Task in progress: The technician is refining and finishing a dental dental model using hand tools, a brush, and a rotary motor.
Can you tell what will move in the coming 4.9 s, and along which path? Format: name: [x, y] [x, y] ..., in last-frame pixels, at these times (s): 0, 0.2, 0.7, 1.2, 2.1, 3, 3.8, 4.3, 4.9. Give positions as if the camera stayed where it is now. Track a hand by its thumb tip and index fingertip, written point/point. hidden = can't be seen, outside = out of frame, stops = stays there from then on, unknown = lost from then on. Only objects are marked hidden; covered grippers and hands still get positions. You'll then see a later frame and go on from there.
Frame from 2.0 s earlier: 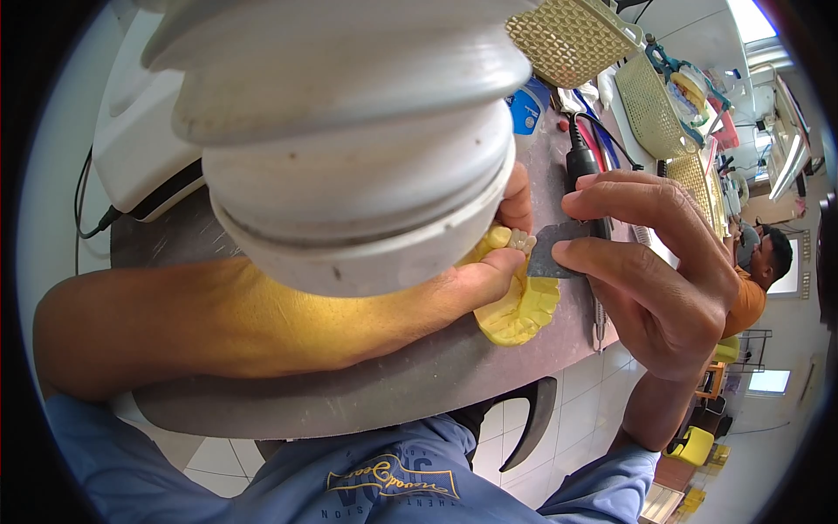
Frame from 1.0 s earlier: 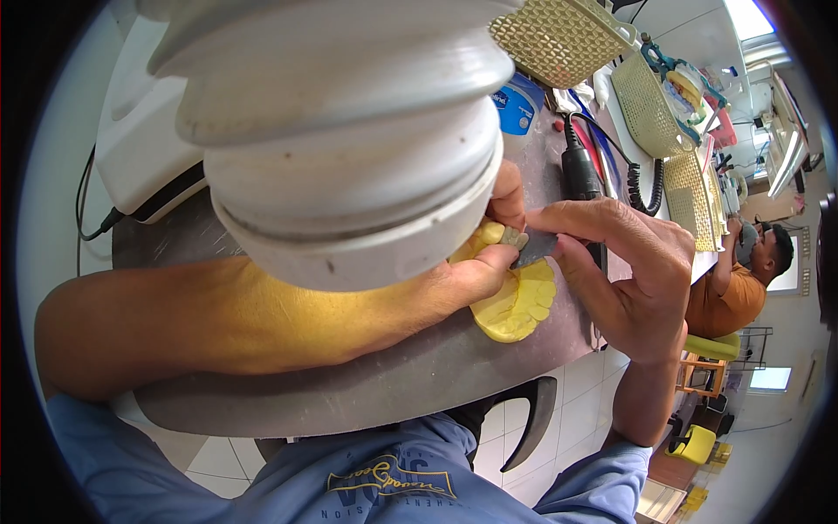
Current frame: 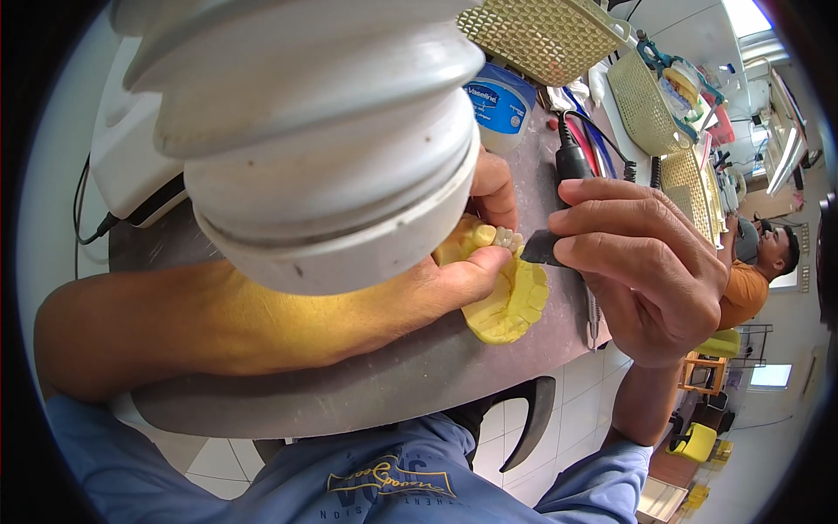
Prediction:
small tooth-colored dental bridge: [507, 240] [505, 240] [507, 242] [502, 238] [504, 238] [505, 238] [514, 234] [514, 244] [527, 293]
small dark paper square: [545, 249] [538, 250] [539, 240] [528, 246] [531, 241] [563, 212] [530, 167] stops
black rotary handpiece: [576, 196] [576, 196] [576, 196] [576, 196] [576, 196] [576, 196] [596, 210] [664, 356] [604, 391]
left hand: [484, 258]/[485, 232] [485, 260]/[485, 230] [498, 257]/[501, 230] [485, 252]/[493, 223] [488, 252]/[487, 226] [502, 254]/[499, 225] [505, 250]/[526, 230] [504, 266]/[516, 229] [501, 320]/[525, 287]
right hand: [568, 254]/[567, 234] [562, 279]/[554, 245] [550, 266]/[570, 185] [540, 258]/[530, 220] [544, 249]/[539, 233] [573, 219]/[571, 200] [567, 252]/[581, 276] [607, 337]/[606, 270] [516, 356]/[599, 332]

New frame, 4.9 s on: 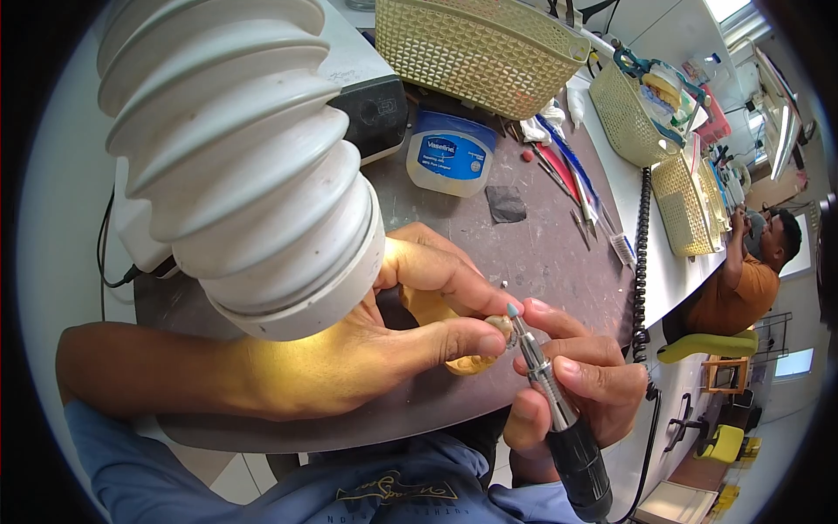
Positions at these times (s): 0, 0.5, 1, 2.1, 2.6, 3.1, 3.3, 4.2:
yellow dental model: [452, 330] [452, 330] [452, 330] [452, 330] [452, 330] [452, 330] [452, 330] [456, 314]
small tooth-colored dental bridge: [500, 329] [498, 330] [498, 328] [498, 328] [502, 330] [488, 305] [463, 270] [449, 273]
black rotary handpiece: [562, 419] [562, 419] [560, 419] [560, 420] [564, 419] [653, 366] [653, 257] [546, 237]
left hand: [477, 354]/[498, 323] [470, 358]/[496, 322] [469, 357]/[496, 321] [468, 358]/[493, 322] [470, 358]/[495, 322] [468, 332]/[498, 303] [452, 293]/[460, 259] [435, 286]/[450, 262]
right hand: [489, 386]/[566, 362] [492, 390]/[561, 363] [493, 393]/[560, 365] [494, 397]/[557, 365] [501, 399]/[564, 362] [639, 328]/[618, 318] [614, 264]/[614, 265] [550, 279]/[581, 245]

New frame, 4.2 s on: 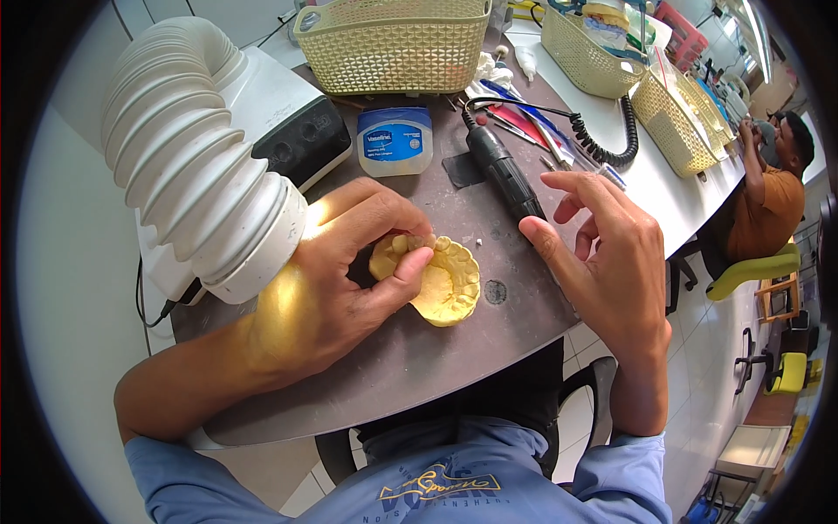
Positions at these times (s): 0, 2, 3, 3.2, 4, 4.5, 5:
yellow dental model: [435, 278] [440, 269] [446, 269] [442, 269] [456, 237] [454, 238] [446, 237]
small tooth-colored dental bridge: [420, 242] [417, 240] [427, 235] [428, 233] [472, 232] [480, 255] [480, 261]
small dark paper square: [462, 170] [458, 179] [481, 180] [445, 196] stops
left hand: [413, 258]/[417, 232] [400, 251]/[417, 232] [404, 245]/[415, 217] [407, 244]/[418, 206] [436, 252]/[450, 189] [458, 288]/[442, 180] [458, 300]/[423, 179]
right hand: [529, 226]/[554, 185] [478, 180]/[460, 151] [491, 163]/[475, 144] [481, 170]/[481, 146] [487, 201]/[458, 172] [501, 236]/[503, 217] [485, 268]/[490, 239]

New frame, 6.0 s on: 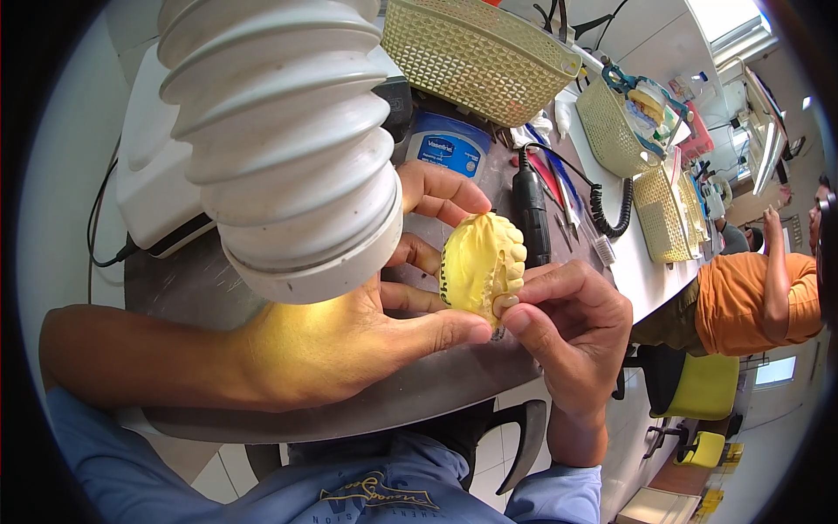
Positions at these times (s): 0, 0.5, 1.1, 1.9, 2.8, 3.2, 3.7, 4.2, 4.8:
yellow dental model: [482, 269] [481, 268] [464, 289] [455, 299] [456, 307] [453, 314] [448, 323] stops
small tooth-colored dental bridge: [505, 305] [506, 292] [495, 287] [452, 292] [435, 309] [428, 312] [423, 311] stops
left hand: [471, 339]/[462, 208] [485, 326]/[458, 203] [464, 344]/[466, 249] [452, 380]/[439, 286] [429, 336]/[419, 286] [423, 336]/[417, 288] [425, 321]/[422, 289] [418, 310]/[421, 282] [418, 296]/[419, 278]
right hand: [503, 318]/[511, 289] [524, 301]/[518, 275] [495, 336]/[520, 266] [442, 326]/[496, 237] [421, 350]/[488, 264] [416, 354]/[490, 272] [408, 360]/[493, 277] [406, 362]/[491, 279] [414, 361]/[496, 274]

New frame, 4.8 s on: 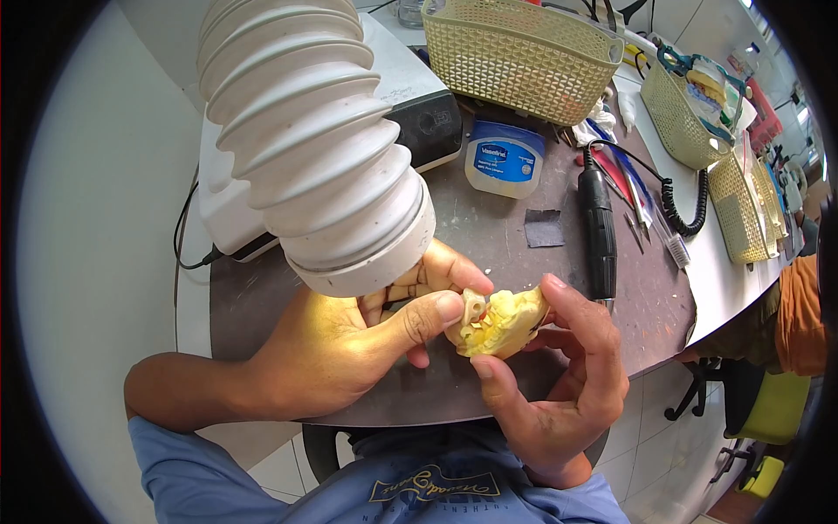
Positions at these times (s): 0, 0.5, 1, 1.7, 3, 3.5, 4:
yellow dental model: [500, 324] [506, 326] [506, 325] [511, 314] [496, 310] [493, 317] [483, 321]
small tooth-colored dental bridge: [473, 307] [486, 317] [490, 320] [499, 302] [487, 334] stops
small dark paper square: [543, 228] [543, 228] [543, 228] [543, 228] [550, 231] [549, 318] [522, 343]
left hand: [467, 297]/[475, 280] [480, 326]/[479, 289] [486, 319]/[478, 296] [474, 337]/[475, 304] [467, 358]/[480, 326] [460, 351]/[479, 328] [464, 349]/[465, 330]
right hand: [468, 359]/[548, 276] [474, 359]/[551, 276] [483, 360]/[545, 269] [493, 340]/[548, 259] [572, 231]/[559, 208] [580, 319]/[560, 309] [564, 339]/[549, 330]

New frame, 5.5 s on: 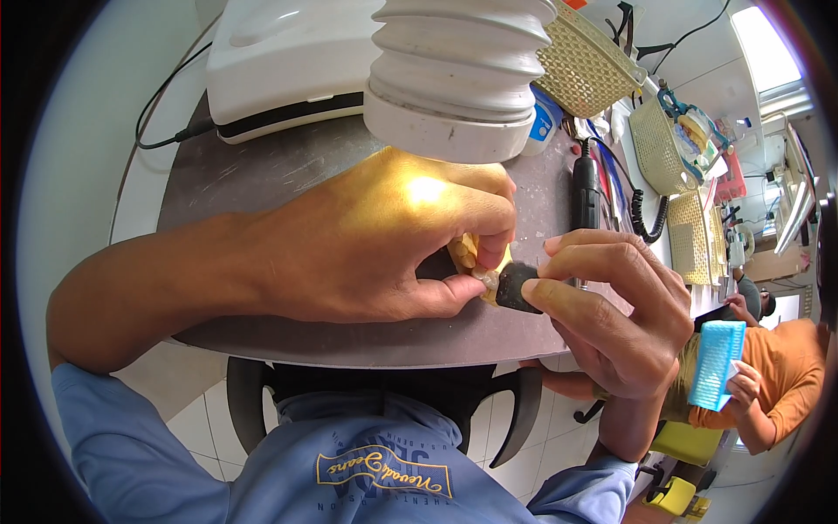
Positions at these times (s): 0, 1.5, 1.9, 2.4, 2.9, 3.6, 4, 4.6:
yellow dental model: [484, 265] [487, 274] [494, 246] [492, 221] [496, 228] [478, 228] [483, 225] [483, 264]
small tooth-colored dental bridge: [486, 279] [486, 269] [508, 242] [511, 211] [507, 218] [497, 223] [497, 229] [497, 239]
small dark paper square: [520, 287] [519, 276] [541, 232] [537, 209] [531, 217] [577, 189] [559, 231] [577, 232]
left hand: [457, 287]/[467, 268] [460, 284]/[503, 256] [475, 274]/[514, 232] [482, 256]/[502, 208] [475, 258]/[497, 210] [460, 268]/[496, 217] [456, 269]/[494, 218] [479, 252]/[482, 225]
right hand: [544, 315]/[538, 283] [485, 309]/[540, 195] [502, 285]/[543, 178] [553, 226]/[536, 176] [540, 218]/[534, 196] [587, 187]/[591, 172] [568, 237]/[582, 219] [578, 241]/[584, 214]

